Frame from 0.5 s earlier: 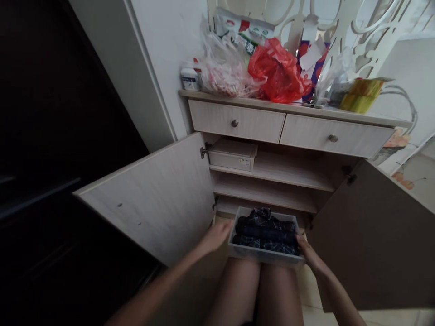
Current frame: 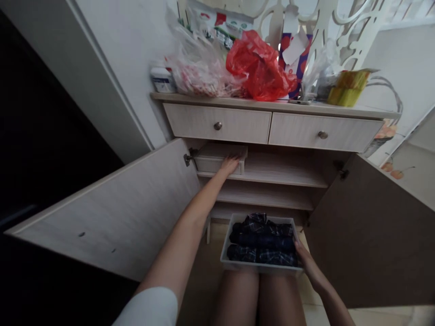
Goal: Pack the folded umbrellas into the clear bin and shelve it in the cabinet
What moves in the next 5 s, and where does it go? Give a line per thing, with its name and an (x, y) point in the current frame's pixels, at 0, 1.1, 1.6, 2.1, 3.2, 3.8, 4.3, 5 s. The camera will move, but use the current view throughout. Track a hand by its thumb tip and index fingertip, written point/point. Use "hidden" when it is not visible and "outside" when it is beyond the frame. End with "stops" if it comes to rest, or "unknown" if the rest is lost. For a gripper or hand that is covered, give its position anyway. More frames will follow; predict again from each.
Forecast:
clear plastic bin: (262, 244) (292, 233) (299, 202) (291, 209) hidden hidden hidden hidden
white box lid: (221, 158) (231, 170) (225, 186) (225, 192) (255, 191) (266, 171) (266, 169) (264, 158)
blue plaid folded umbrella: (262, 256) (289, 241) (294, 209) (288, 214) hidden hidden hidden hidden
navy folded umbrella: (262, 241) (291, 228) (298, 199) (290, 203) hidden hidden hidden hidden
black plaid folded umbrella: (262, 226) (291, 214) (301, 187) (290, 190) hidden hidden hidden hidden
left hand: (239, 165)/(244, 157) (207, 170)/(206, 171) (193, 193)/(196, 191) (194, 198)/(196, 197) (225, 198)/(224, 199) (244, 169)/(243, 173) (244, 177)/(239, 176) (247, 162)/(245, 166)
right hand: (297, 241)/(287, 234) (325, 246)/(318, 237) (326, 217)/(327, 207) (318, 215)/(314, 205) unknown

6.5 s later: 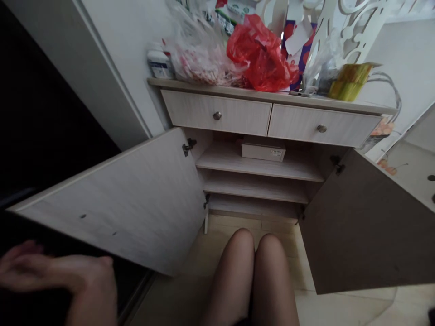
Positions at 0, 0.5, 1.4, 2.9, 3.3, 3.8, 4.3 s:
left cabinet door: (129, 204) (171, 202) (223, 176) (221, 173) (221, 173) (222, 173) (217, 181)
right cabinet door: (367, 225) (342, 216) (302, 184) (305, 182) (305, 182) (305, 182) (311, 192)

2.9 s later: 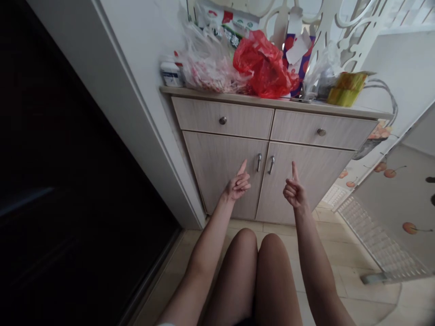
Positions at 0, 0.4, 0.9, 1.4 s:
left cabinet door: (226, 174) (226, 174) (226, 175) (222, 183)
right cabinet door: (306, 182) (306, 182) (306, 184) (312, 193)
left hand: (247, 173)/(247, 163) (248, 179)/(253, 170) (262, 167)/(261, 163) (241, 192)/(241, 191)
right hand: (287, 181)/(288, 164) (282, 183)/(282, 170) (268, 167)/(269, 166) (287, 197)/(284, 197)

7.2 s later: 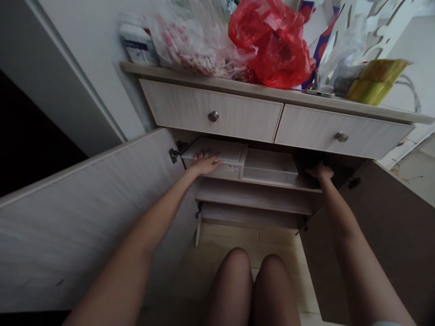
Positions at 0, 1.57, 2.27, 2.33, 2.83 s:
white box lid: (215, 158) (216, 169) hidden hidden hidden
left cabinet door: (99, 226) (132, 237) (217, 192) (219, 191) (220, 184)
right cabinet door: (377, 244) (389, 275) (329, 226) (328, 223) (322, 204)
left hand: (222, 161)/(219, 153) (43, 302)/(69, 280) (252, 200)/(252, 201) (254, 196)/(255, 196) (260, 181)/(260, 182)
right hand: (304, 170)/(320, 162) outside/(405, 290) (283, 203)/(281, 201) (281, 199)/(279, 197) (274, 182)/(272, 181)

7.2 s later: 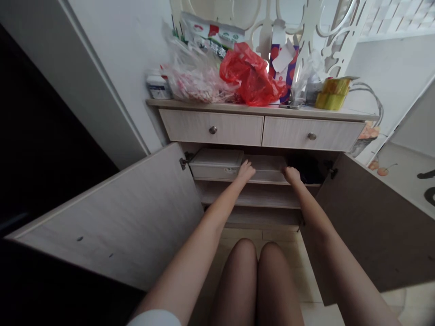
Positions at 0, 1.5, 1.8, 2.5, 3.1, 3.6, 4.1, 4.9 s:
clear plastic bin: (266, 168) (261, 244) stops
navy folded umbrella: hidden hidden hidden hidden hidden (309, 171) (278, 198) (263, 244)
left hand: (253, 170)/(255, 174) (226, 248)/(230, 238) (226, 246)/(231, 235) (227, 247)/(230, 237) (226, 244)/(230, 235) stops
right hand: (282, 170)/(282, 172) (299, 179)/(300, 175) unknown

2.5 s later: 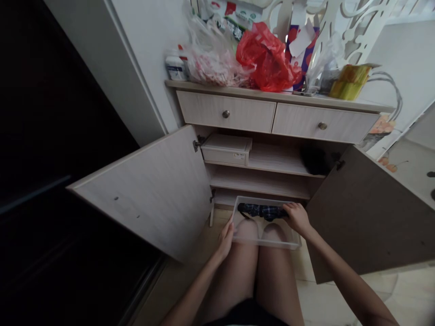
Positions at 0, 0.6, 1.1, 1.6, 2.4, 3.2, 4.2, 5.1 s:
navy folded umbrella: hidden hidden (314, 161) (282, 183) (265, 222) (265, 220) (262, 220) hidden
black plaid folded umbrella: hidden hidden hidden (318, 160) (318, 160) (316, 160) (268, 230) hidden
left hand: (233, 221)/(236, 214) (232, 218)/(236, 212) (232, 218)/(234, 212) (231, 218)/(235, 211) (231, 217)/(234, 211) (231, 216)/(235, 212) (229, 219)/(235, 212) (242, 154)/(240, 147)
right hand: (284, 216)/(280, 212) (310, 168)/(312, 166) (309, 171)/(314, 170) (298, 196)/(296, 191) (283, 215)/(278, 203) (314, 168)/(316, 165) (290, 233)/(282, 224) unknown

